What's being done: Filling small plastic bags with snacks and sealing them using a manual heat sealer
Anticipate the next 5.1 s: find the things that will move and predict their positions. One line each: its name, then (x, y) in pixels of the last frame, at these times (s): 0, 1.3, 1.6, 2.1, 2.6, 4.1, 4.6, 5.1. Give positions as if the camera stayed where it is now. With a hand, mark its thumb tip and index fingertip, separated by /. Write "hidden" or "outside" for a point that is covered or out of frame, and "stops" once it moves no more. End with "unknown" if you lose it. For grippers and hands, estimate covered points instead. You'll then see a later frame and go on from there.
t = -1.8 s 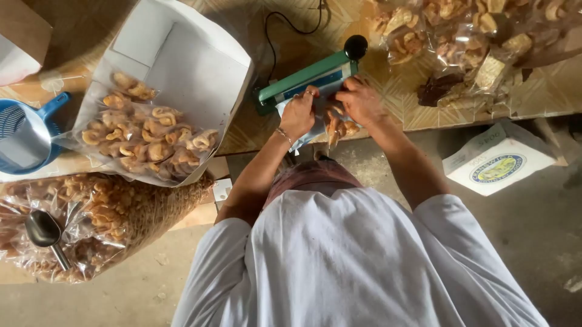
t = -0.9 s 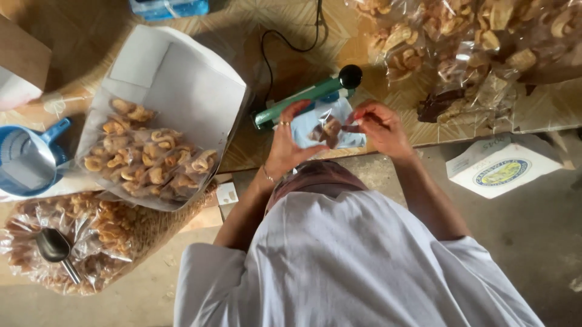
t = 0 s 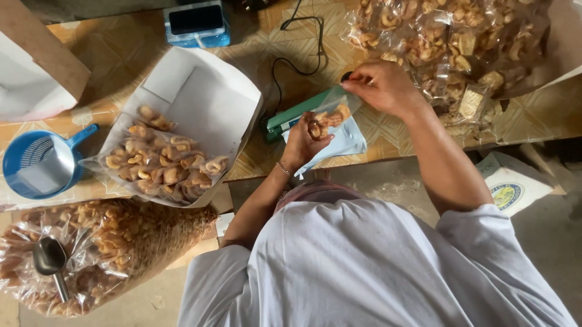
small clear snack bag: (327, 118) (351, 154) (351, 145) (342, 138) (348, 137) (329, 129) (326, 133) (330, 138)
left hand: (333, 137)/(318, 120) (346, 171)/(361, 158) (344, 181)/(357, 150) (340, 167)/(346, 130) (341, 170)/(359, 143) (334, 153)/(344, 116) (321, 142)/(317, 143) (312, 129)/(311, 121)
right hand: (344, 88)/(351, 88) (368, 134)/(365, 133) (361, 129)/(363, 135) (364, 120)/(347, 118) (368, 107)/(367, 114) (348, 136)/(350, 130) (350, 130)/(350, 133) (337, 115)/(337, 121)

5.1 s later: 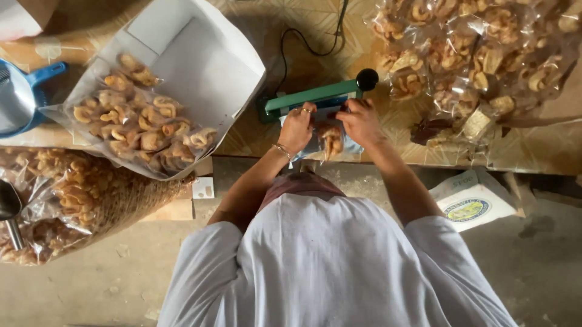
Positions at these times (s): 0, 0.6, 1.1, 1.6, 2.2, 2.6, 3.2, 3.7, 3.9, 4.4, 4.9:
small clear snack bag: (330, 136) (327, 116) (328, 114) (328, 116) (328, 116) (324, 118) hidden hidden hidden hidden hidden
small clear snack bag: (137, 70) (137, 70) (137, 70) (137, 70) (147, 62) (193, 59) (353, 132) (340, 139) (333, 159) (329, 128) (329, 119)
left hand: (312, 121)/(313, 112) (312, 84)/(316, 72) (318, 87)/(315, 69) (271, 45)/(278, 36) (127, 39)/(130, 52) (192, 39)/(176, 48) (358, 132)/(356, 124) (323, 138)/(314, 141) (316, 134)/(322, 120) (311, 108)/(310, 99) (311, 89)/(316, 71)
right hand: (342, 113)/(340, 119) (340, 101)/(329, 100) (349, 61)/(337, 60) (351, 72)/(341, 68) (355, 57)/(344, 50) (340, 107)/(353, 95) (395, 123)/(402, 99) (361, 147)/(355, 149) (351, 131)/(347, 127) (338, 109)/(330, 115) (365, 67)/(354, 74)

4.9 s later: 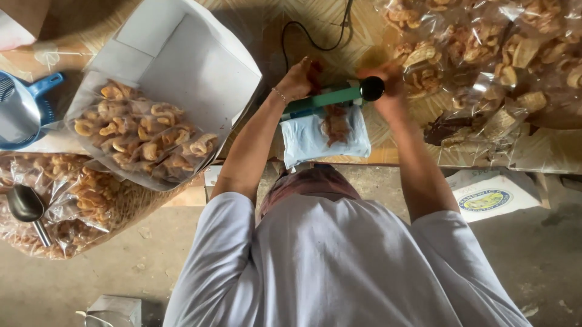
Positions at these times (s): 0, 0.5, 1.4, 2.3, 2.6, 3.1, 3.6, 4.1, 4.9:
green heat sealer: (325, 99) (323, 103) (309, 96) (313, 99) (313, 99) (313, 99) (313, 99) (313, 99) (321, 101)
small clear snack bag: (336, 124) (338, 123) (333, 118) (514, 90) hidden hidden hidden hidden hidden
small clear snack bag: hidden hidden (109, 109) (299, 128) (342, 141) (330, 142) (335, 168) (334, 138) (333, 126)
left hand: (316, 91)/(322, 70) (316, 89)/(323, 71) (142, 116)/(133, 109) (309, 158)/(302, 145) (337, 160)/(329, 155) (318, 147)/(312, 142) (319, 168)/(327, 159) (308, 117)/(314, 107) (321, 90)/(321, 71)
right hand: (375, 72)/(364, 78) (360, 76)/(350, 66) (357, 62)/(349, 58) (446, 112)/(513, 107) (355, 157)/(361, 151) (340, 163)/(344, 160) (358, 162)/(356, 159) (342, 121)/(341, 121) (346, 69)/(337, 57)

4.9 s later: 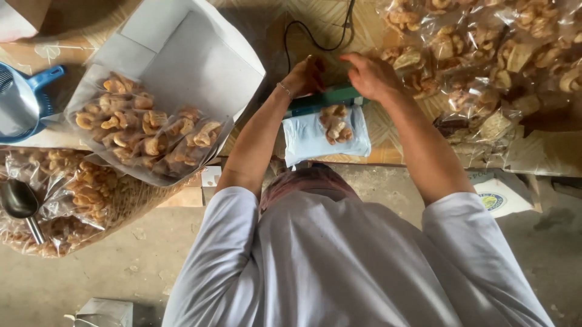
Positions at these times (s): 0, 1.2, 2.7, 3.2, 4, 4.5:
green heat sealer: (326, 98) (314, 100) stops
small clear snack bag: (205, 135) (190, 142) (345, 156) (333, 143) (335, 138) (330, 121)
left hand: (324, 88)/(325, 70) (185, 138)/(181, 147) (336, 183)/(359, 151) (325, 150)/(323, 144) (307, 125)/(314, 114) (317, 83)/(327, 69)
right hand: (352, 66)/(343, 55) (368, 66)/(361, 61) (361, 177)/(358, 165) (354, 148)/(358, 151) (343, 117)/(343, 121) (343, 106)/(336, 103)

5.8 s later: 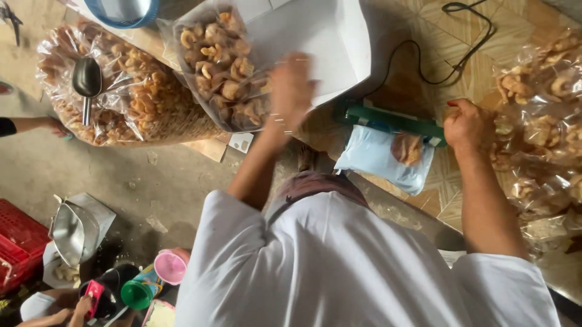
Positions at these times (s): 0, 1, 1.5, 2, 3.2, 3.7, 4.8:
small clear snack bag: (407, 148) (388, 151) hidden hidden hidden hidden hidden
small clear snack bag: (270, 84) (305, 83) (399, 176) (407, 170) (393, 170) (401, 154) (405, 151)
left hand: (314, 85)/(311, 72) (315, 107)/(306, 101) (405, 191)/(402, 190) (393, 168)/(394, 163) (389, 143)/(395, 142) (415, 117)/(423, 101) (406, 153)/(401, 134)
right hand: (461, 114)/(449, 104) (372, 162)/(404, 140) (437, 198)/(447, 171) (419, 190)/(424, 197) (414, 155)/(415, 156) (424, 145)/(416, 137) (446, 120)/(441, 101)

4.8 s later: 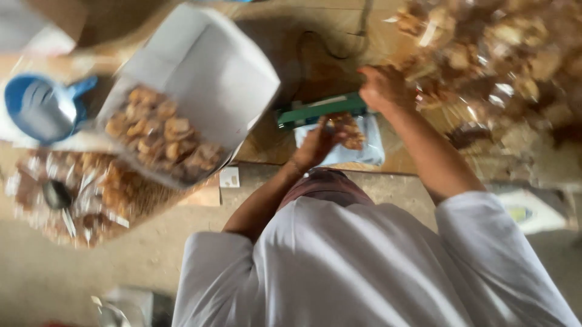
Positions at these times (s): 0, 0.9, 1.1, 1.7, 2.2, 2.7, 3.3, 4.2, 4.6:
green heat sealer: (324, 110) (330, 109) (336, 106) stops
small clear snack bag: (346, 132) (346, 136) (346, 136) (541, 72) hidden hidden hidden hidden hidden
small clear snack bag: hidden hidden (143, 124) (208, 133) (349, 161) (354, 164) (356, 155) (355, 156) (357, 140)
left hand: (347, 133)/(336, 117) (170, 126)/(155, 116) (164, 132)/(161, 121) (228, 141)/(225, 144) (347, 161)/(336, 160) (340, 164)/(340, 165) (335, 140)/(337, 121) (361, 183)/(362, 135) (351, 149)/(352, 117)
right hand: (372, 85)/(361, 70) (384, 82)/(375, 75) (374, 119)/(390, 105) (499, 96)/(560, 86) (368, 162)/(372, 158) (376, 166)/(372, 166) (369, 133)/(361, 134) (375, 157)/(379, 155) (371, 151)/(384, 154)

